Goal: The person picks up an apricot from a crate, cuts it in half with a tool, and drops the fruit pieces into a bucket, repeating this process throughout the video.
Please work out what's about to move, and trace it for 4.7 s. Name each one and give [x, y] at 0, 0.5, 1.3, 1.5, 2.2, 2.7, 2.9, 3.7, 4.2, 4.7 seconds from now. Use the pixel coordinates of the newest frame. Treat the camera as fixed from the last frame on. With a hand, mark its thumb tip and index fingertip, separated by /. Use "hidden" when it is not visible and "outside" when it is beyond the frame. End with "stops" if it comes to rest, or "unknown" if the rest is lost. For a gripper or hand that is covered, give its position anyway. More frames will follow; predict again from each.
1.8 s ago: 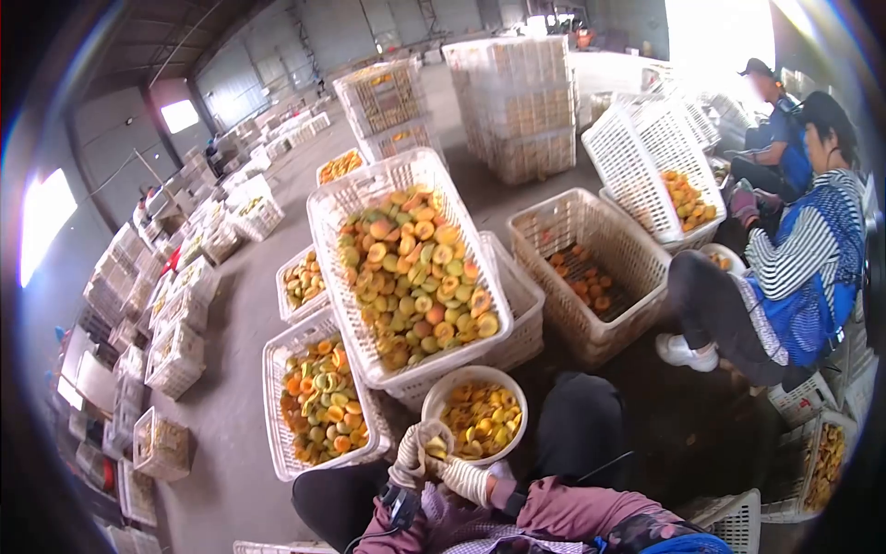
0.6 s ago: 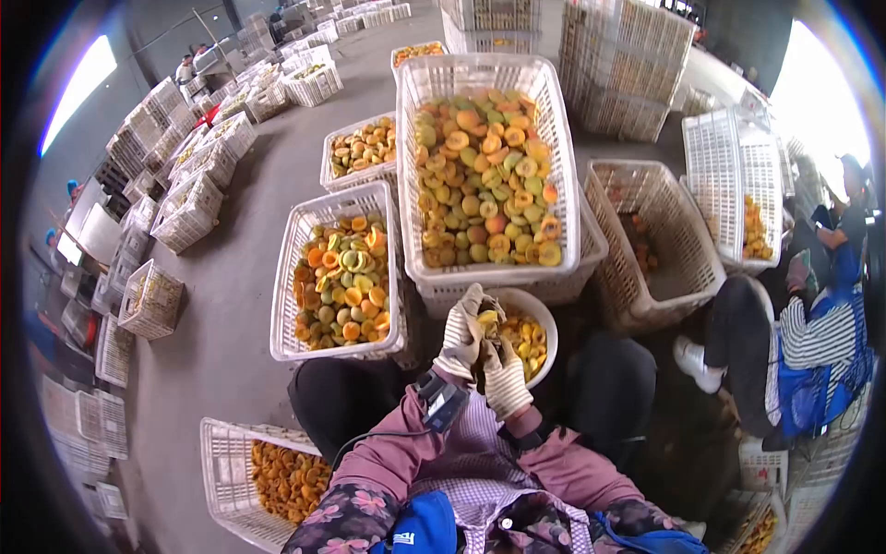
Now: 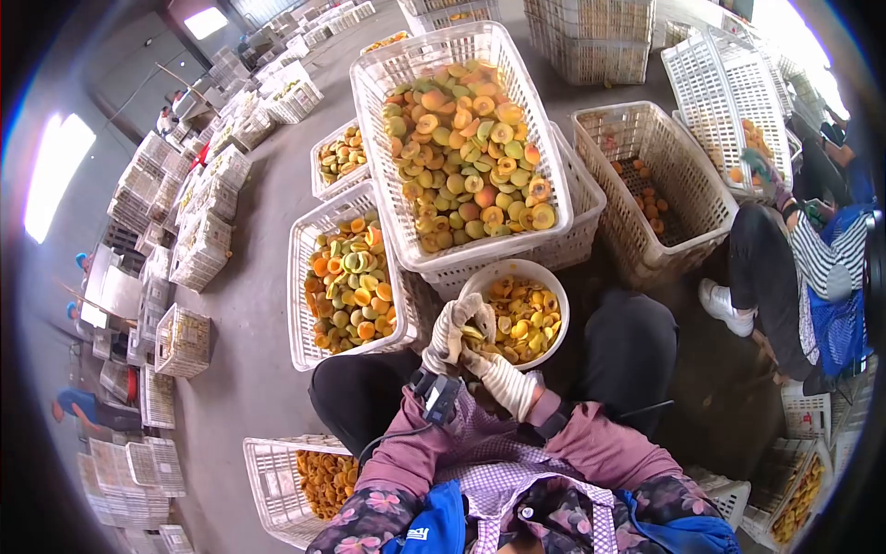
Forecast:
small metal pitting knife: [469, 352] [477, 324] [493, 328] [484, 339] [472, 358] [489, 315] [487, 315] hidden hidden hidden
yellow-green apricot half: hidden hidden [484, 313] [485, 317] [477, 344] hidden hidden hidden hidden hidden
left hand: [469, 302]/[482, 325] [508, 243]/[508, 228] [467, 297]/[485, 296] [476, 301]/[487, 307] [474, 325]/[483, 328] [469, 194]/[466, 168] [472, 226]/[468, 206] [456, 306]/[466, 300] [453, 308]/[464, 303] [458, 318]/[470, 313]
right hand: [467, 347]/[459, 364] [490, 319]/[476, 344] [481, 335]/[482, 330] [476, 342]/[468, 339] [468, 357]/[462, 367] [490, 318]/[483, 341] [492, 313]/[484, 337] [490, 338]/[484, 321] [506, 329]/[500, 320] [505, 327]/[493, 321]

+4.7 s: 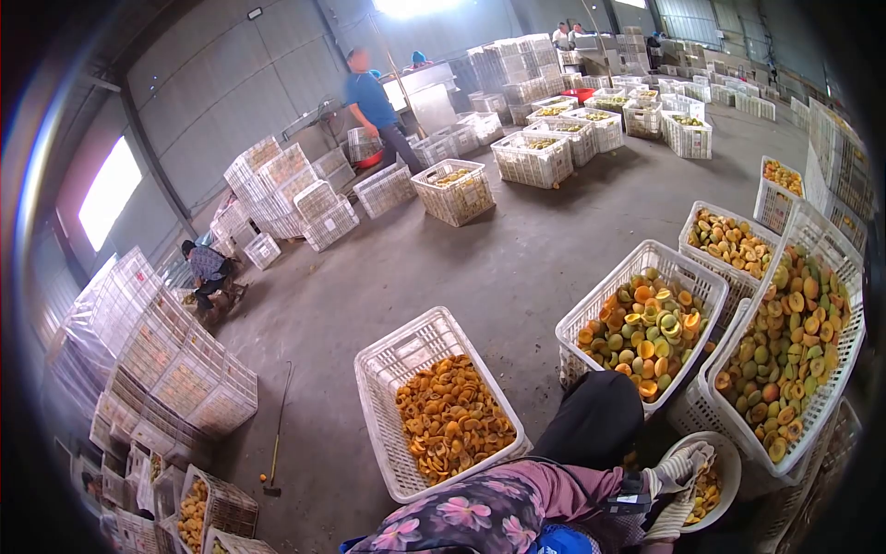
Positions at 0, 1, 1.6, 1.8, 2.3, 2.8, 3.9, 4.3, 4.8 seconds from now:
small metal pitting knife: hidden [698, 475] [698, 481] [683, 479] [663, 482] [685, 483] [691, 481] [675, 488] [671, 490]
orange apricot half: hidden hidden [718, 465] [696, 470] [686, 475] hidden hidden hidden hidden
yellow-orange apricot half: hidden hidden hidden hidden hidden hidden [707, 472] [697, 484] [685, 487]
left hand: [706, 456]/[710, 460] [742, 380]/[740, 378] [731, 441]/[729, 453] [709, 445]/[708, 463] [706, 456]/[695, 473] [728, 363]/[735, 362] [720, 449]/[720, 460] [715, 462]/[703, 477] [710, 476]/[702, 484]
right hand: [691, 485]/[688, 472] [699, 477]/[679, 485] [694, 477]/[692, 471] [674, 479]/[682, 472] [659, 480]/[666, 468] [687, 484]/[667, 489] [684, 481]/[687, 475] [674, 484]/[674, 473] [672, 485]/[660, 489]

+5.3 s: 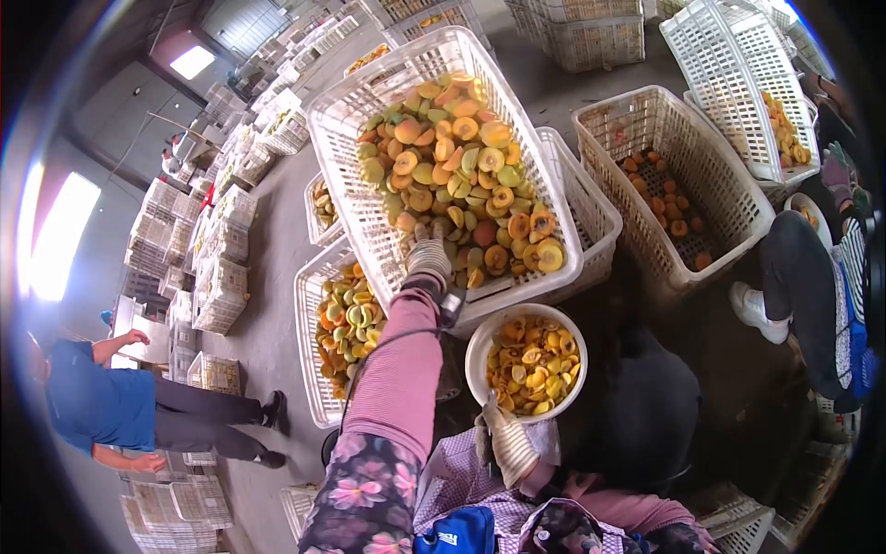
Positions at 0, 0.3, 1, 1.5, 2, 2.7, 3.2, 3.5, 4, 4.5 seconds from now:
small metal pitting knife: [491, 396] [489, 401] [492, 414] [477, 443] [483, 407] [486, 416] [483, 424] [481, 428] [479, 427] [477, 415]
yellow-orange apricot half: hidden hidden [479, 398] [474, 438] hidden hidden hidden hidden hidden hidden
yellow-green apricot half: hidden hidden hidden hidden hidden [473, 416] [475, 422] [470, 431] [472, 429] [346, 329]
left hand: [443, 250]/[433, 222] [455, 274]/[448, 256] [470, 394]/[475, 381] [459, 405]/[478, 423] [464, 273]/[457, 259] [442, 390]/[474, 396] [472, 404]/[473, 389] [447, 405]/[467, 412] [476, 413]/[475, 414] [414, 332]/[408, 318]
right hand: [487, 403]/[481, 424] [484, 410]/[479, 424] [485, 424]/[498, 416] [465, 447]/[462, 438] [482, 412]/[477, 432] [475, 425]/[487, 413] [478, 436]/[472, 423] [469, 433]/[466, 422] [467, 433]/[460, 430] [480, 414]/[472, 434]

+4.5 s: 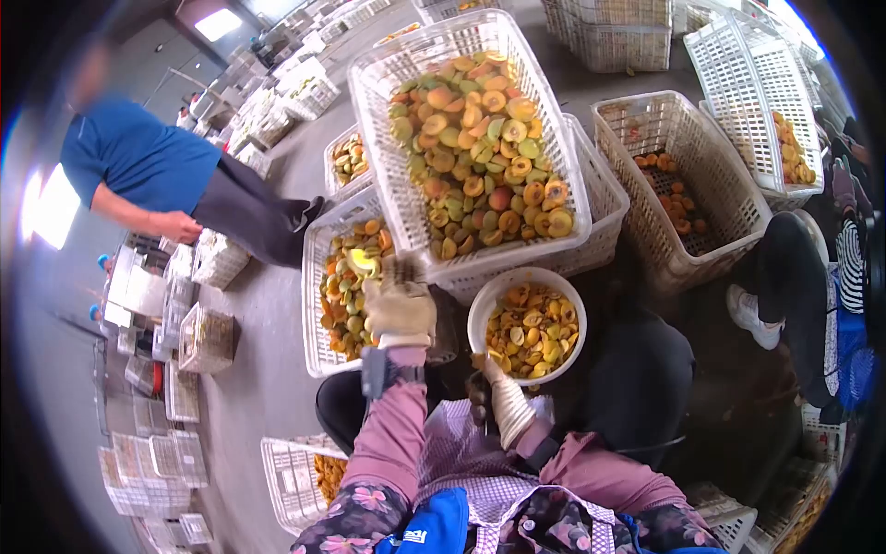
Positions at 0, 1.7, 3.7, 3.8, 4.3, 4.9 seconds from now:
small metal pitting knife: [480, 359] [502, 354] [510, 356] [503, 355] [506, 341] [495, 366]
yellow apricot half: hidden hidden hidden hidden [482, 287] [483, 352]
left hand: [429, 270]/[424, 258] [456, 229]/[453, 217] [425, 262]/[417, 245] [467, 245]/[462, 227] [484, 278]/[488, 267] [480, 346]/[485, 335]
right hand: [485, 357]/[473, 379] [501, 357]/[489, 378] [508, 362]/[493, 386] [501, 358]/[488, 380] [495, 349]/[491, 355] [486, 377]/[496, 369]

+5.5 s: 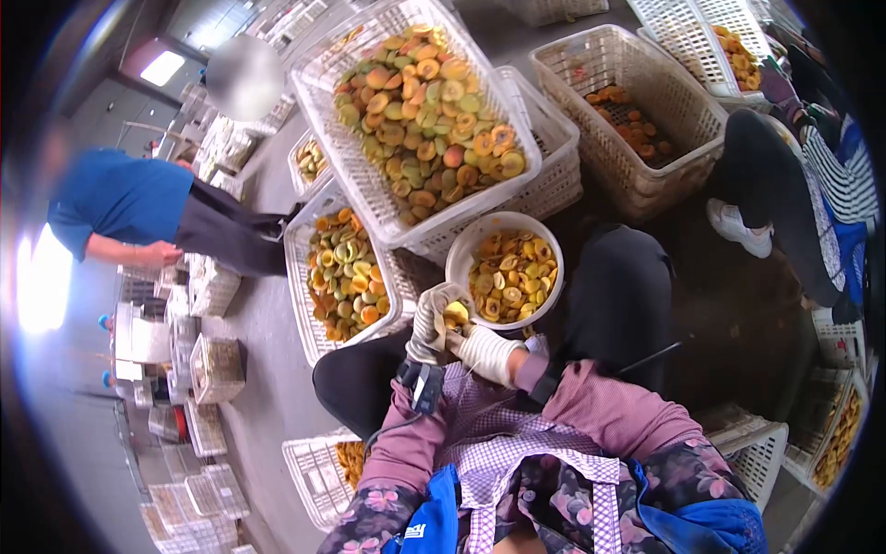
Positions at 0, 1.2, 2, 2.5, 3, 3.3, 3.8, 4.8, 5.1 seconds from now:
small metal pitting knife: [462, 330] [464, 296] [466, 303] [456, 333] [463, 284] [462, 286] [472, 305] [460, 289] [469, 285]
yellow apricot half: hidden hidden [446, 293] [445, 318] hidden hidden hidden hidden hidden
left hand: [453, 297]/[464, 301] [428, 196]/[434, 190] [423, 277]/[445, 278] [438, 293]/[451, 317] [418, 179]/[406, 172] [432, 175]/[434, 172] [438, 278]/[452, 277] [436, 214]/[431, 205] [429, 215]/[436, 201]
right hand: [443, 335]/[447, 346] [465, 302]/[461, 313] [454, 314]/[470, 294] [442, 332]/[445, 335] [461, 286]/[456, 313] [460, 291]/[458, 312] [461, 314]/[474, 298] [455, 294]/[453, 314] [475, 288]/[468, 298]

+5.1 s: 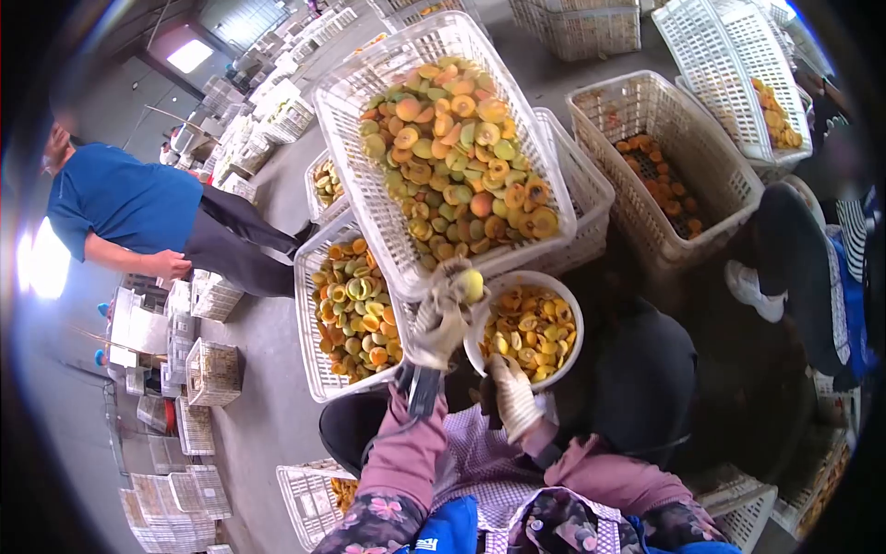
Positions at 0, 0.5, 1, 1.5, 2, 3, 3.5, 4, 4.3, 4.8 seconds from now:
small metal pitting knife: [490, 353] [488, 372] [490, 374] [479, 376] [476, 389] [483, 339] [492, 360] [477, 376] [469, 400] [484, 351]
yellow-green apricot half: [469, 285] [473, 362] [477, 368] [467, 367] [467, 379] hidden hidden hidden hidden hidden
orange apricot half: hidden hidden hidden hidden hidden hidden [478, 347] [466, 367] [468, 377] hidden
left hand: [458, 282]/[466, 267] [453, 350]/[470, 345] [464, 353]/[477, 356] [457, 352]/[468, 353] [455, 365]/[459, 350] [460, 255]/[447, 247] [458, 327]/[480, 329] [451, 350]/[463, 352] [449, 356]/[465, 359] [478, 240]/[474, 220]
right hand: [496, 357]/[487, 365] [478, 385]/[488, 364] [482, 386]/[484, 375] [466, 387]/[467, 378] [465, 401]/[468, 386] [479, 343]/[472, 363] [479, 369]/[494, 356] [466, 386]/[474, 378] [460, 403]/[462, 425] [480, 355]/[474, 376]

